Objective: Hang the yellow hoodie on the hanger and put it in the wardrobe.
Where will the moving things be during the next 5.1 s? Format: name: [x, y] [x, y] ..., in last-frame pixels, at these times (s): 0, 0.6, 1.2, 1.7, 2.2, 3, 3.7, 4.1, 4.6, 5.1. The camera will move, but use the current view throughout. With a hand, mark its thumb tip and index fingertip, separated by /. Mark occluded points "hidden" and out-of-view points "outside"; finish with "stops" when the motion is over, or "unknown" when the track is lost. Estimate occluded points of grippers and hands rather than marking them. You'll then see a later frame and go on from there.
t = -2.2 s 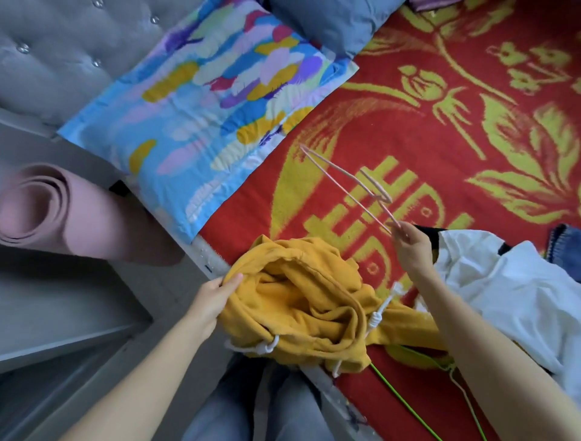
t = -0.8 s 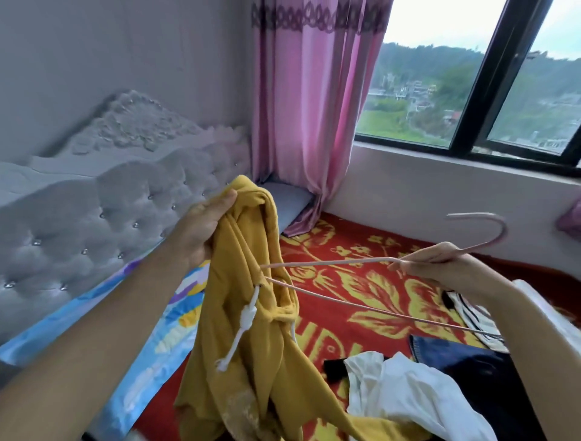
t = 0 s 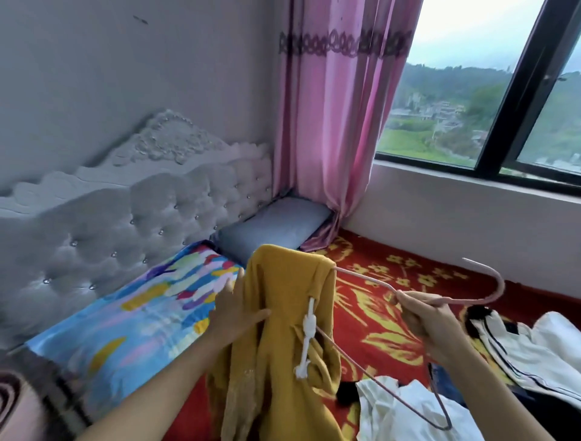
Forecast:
yellow hoodie: [281, 346] [273, 300] [279, 297] [265, 311] [276, 293] [279, 318] [278, 346] [246, 314] [253, 296] [227, 298]
pink hanger: [399, 314] [452, 280] [435, 309] [437, 290] [450, 287] [469, 279] [402, 253] [334, 208] [326, 162] [285, 142]
left hand: [278, 308]/[242, 269] [239, 170]/[237, 184] [280, 127]/[284, 131] [284, 151]/[287, 153] [272, 109]/[277, 114] [293, 173]/[281, 182] [315, 241]/[331, 237] [243, 198]/[251, 198] [243, 188]/[246, 180] [207, 176]/[210, 170]
right hand: [394, 293]/[391, 308] [466, 276]/[452, 286] [422, 298]/[415, 313] [429, 287]/[432, 309] [440, 285]/[433, 302] [426, 263]/[434, 281] [369, 262]/[365, 271] [459, 259]/[450, 243] [335, 281]/[338, 256] [270, 342]/[279, 325]

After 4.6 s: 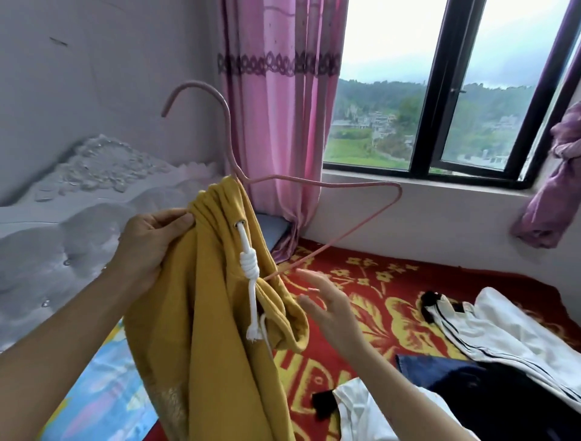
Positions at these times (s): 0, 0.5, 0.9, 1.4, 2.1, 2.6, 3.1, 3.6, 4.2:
yellow hoodie: [213, 327] [184, 334] [235, 326] [287, 312] [275, 323] [297, 341] [288, 359] [331, 354] [181, 415]
pink hanger: [272, 182] [230, 165] [218, 213] [246, 168] [321, 211] [341, 213] [351, 223] [367, 219] [205, 240]
left hand: [190, 216]/[193, 207] [149, 207]/[151, 201] [141, 239]/[143, 228] [189, 207]/[198, 204] [219, 217]/[223, 221] [191, 253]/[195, 263] [280, 276]/[313, 253] [242, 291]/[226, 288] [84, 298]/[74, 319]
right hand: [295, 295]/[295, 271] [237, 372]/[245, 351] [356, 301]/[367, 283] [412, 271]/[428, 259] [336, 264]/[350, 266] [338, 223]/[343, 240] [353, 235]/[351, 245] [368, 227]/[373, 242] [207, 256]/[215, 268]

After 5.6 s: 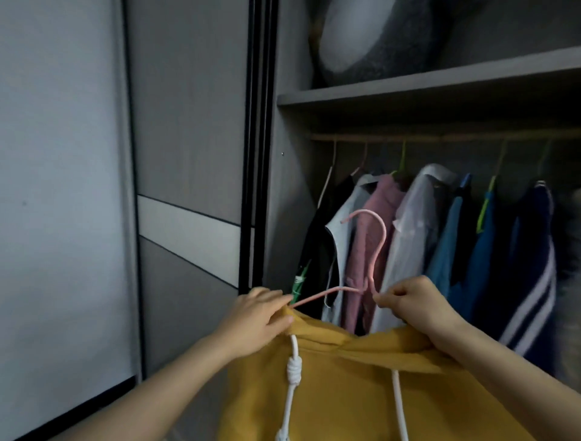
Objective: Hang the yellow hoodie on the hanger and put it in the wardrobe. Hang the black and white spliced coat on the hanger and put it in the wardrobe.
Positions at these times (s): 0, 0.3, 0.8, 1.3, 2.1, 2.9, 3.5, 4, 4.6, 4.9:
yellow hoodie: [350, 391] [332, 334] [306, 280] [300, 270] [314, 228] [320, 224] [287, 241] hidden hidden hidden
pink hanger: [368, 284] [339, 251] [299, 218] [285, 204] [326, 160] [325, 157] [303, 161] hidden hidden hidden
black top on a hanger: [322, 246] [322, 246] [336, 232] [349, 218] [347, 174] [347, 174] [347, 174] hidden hidden hidden
left hand: [292, 311]/[294, 286] [284, 263]/[283, 246] [336, 204]/[336, 200] [368, 214]/[379, 205] [275, 162]/[269, 137] [269, 158]/[260, 136] [268, 170]/[264, 146] [415, 323]/[430, 277] unknown
right hand: [370, 295]/[395, 314] [351, 270]/[359, 282] [349, 260]/[346, 270] [344, 240]/[339, 247] [366, 160]/[366, 160] [346, 168]/[344, 169] [389, 205]/[391, 204] outside unknown

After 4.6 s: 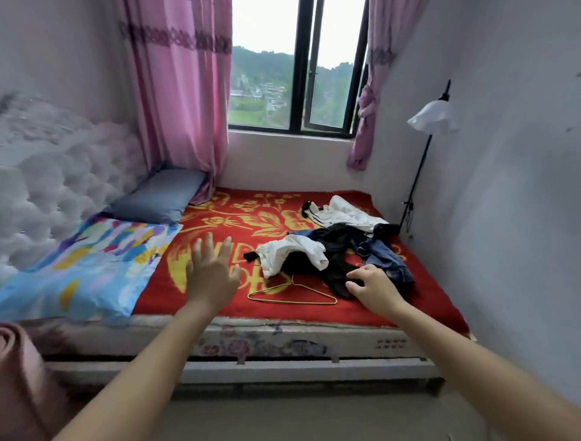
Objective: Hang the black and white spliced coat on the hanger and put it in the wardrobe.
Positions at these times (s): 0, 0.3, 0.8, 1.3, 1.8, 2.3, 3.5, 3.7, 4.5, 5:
black and white spliced coat: [343, 216] [343, 216] [343, 216] [343, 216] [343, 216] [343, 216] [350, 214] [353, 213] [375, 204] [366, 230]
left hand: [235, 264]/[226, 235] [280, 237]/[272, 221] [304, 244]/[298, 234] [318, 240]/[310, 236] [331, 240]/[323, 236] [326, 243]/[319, 239] [335, 256]/[319, 250] [351, 256]/[336, 246] [386, 212]/[372, 194] [356, 225]/[357, 228]
right hand: [345, 281]/[345, 273] [365, 255]/[366, 251] [375, 265]/[376, 265] [375, 242]/[375, 244] [377, 247]/[377, 249] [364, 237]/[363, 237] [366, 238]/[365, 235] [370, 235]/[371, 232] [385, 199]/[396, 192] [378, 247]/[381, 246]

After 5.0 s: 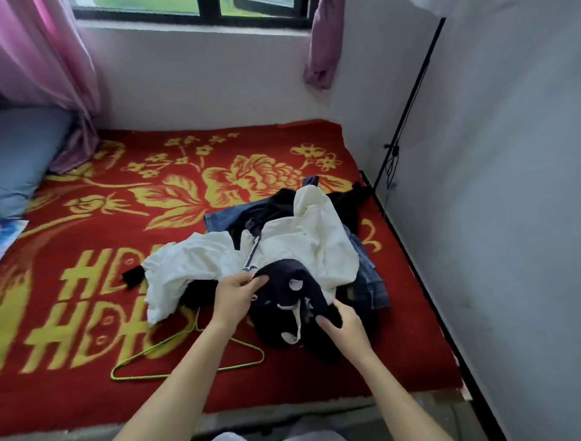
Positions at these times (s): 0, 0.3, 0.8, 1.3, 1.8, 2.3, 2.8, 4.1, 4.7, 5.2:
black and white spliced coat: [300, 259] [277, 263] [207, 268] [67, 209] [53, 298] [51, 315] [92, 323] [92, 323] [92, 323] [70, 336]
green hanger: [186, 353] [186, 353] [186, 353] [186, 353] [186, 353] [186, 353] [186, 353] [179, 369] [148, 321] [33, 281]
left hand: [266, 277]/[264, 291] [203, 261]/[202, 279] [58, 245]/[64, 264] outside outside outside outside outside/[53, 401] [23, 432]/[22, 396] outside
right hand: [314, 316]/[324, 299] [284, 327]/[310, 319] [278, 264]/[275, 273] [42, 46]/[24, 37] [79, 271]/[68, 271] [44, 262]/[57, 248] [132, 349]/[152, 335] [178, 348]/[194, 348] [147, 298]/[148, 310] [3, 265]/[35, 272]

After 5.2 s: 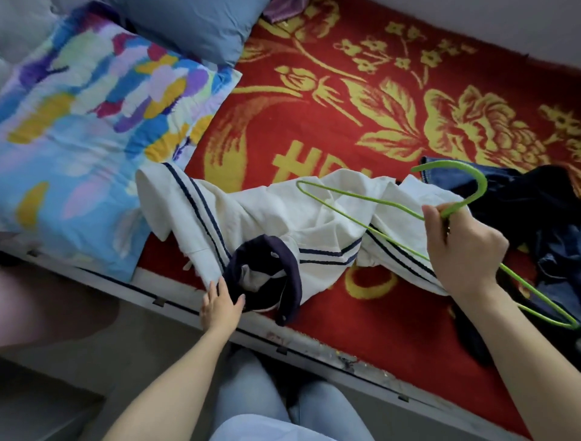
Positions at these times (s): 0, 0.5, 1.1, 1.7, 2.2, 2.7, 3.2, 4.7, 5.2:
black and white spliced coat: [277, 232] [283, 231] [293, 232] [287, 205] [295, 189] [268, 124] [229, 75] [303, 119] [283, 114]
green hanger: [431, 232] [380, 275] [389, 296] [497, 164] hidden hidden hidden hidden outside
left hand: [241, 292]/[219, 274] [250, 292]/[224, 273] [244, 286]/[249, 271] [435, 154]/[440, 100] unknown
right hand: [426, 201]/[440, 224] [349, 270]/[356, 271] [371, 269]/[384, 281] [520, 121]/[535, 183] unknown

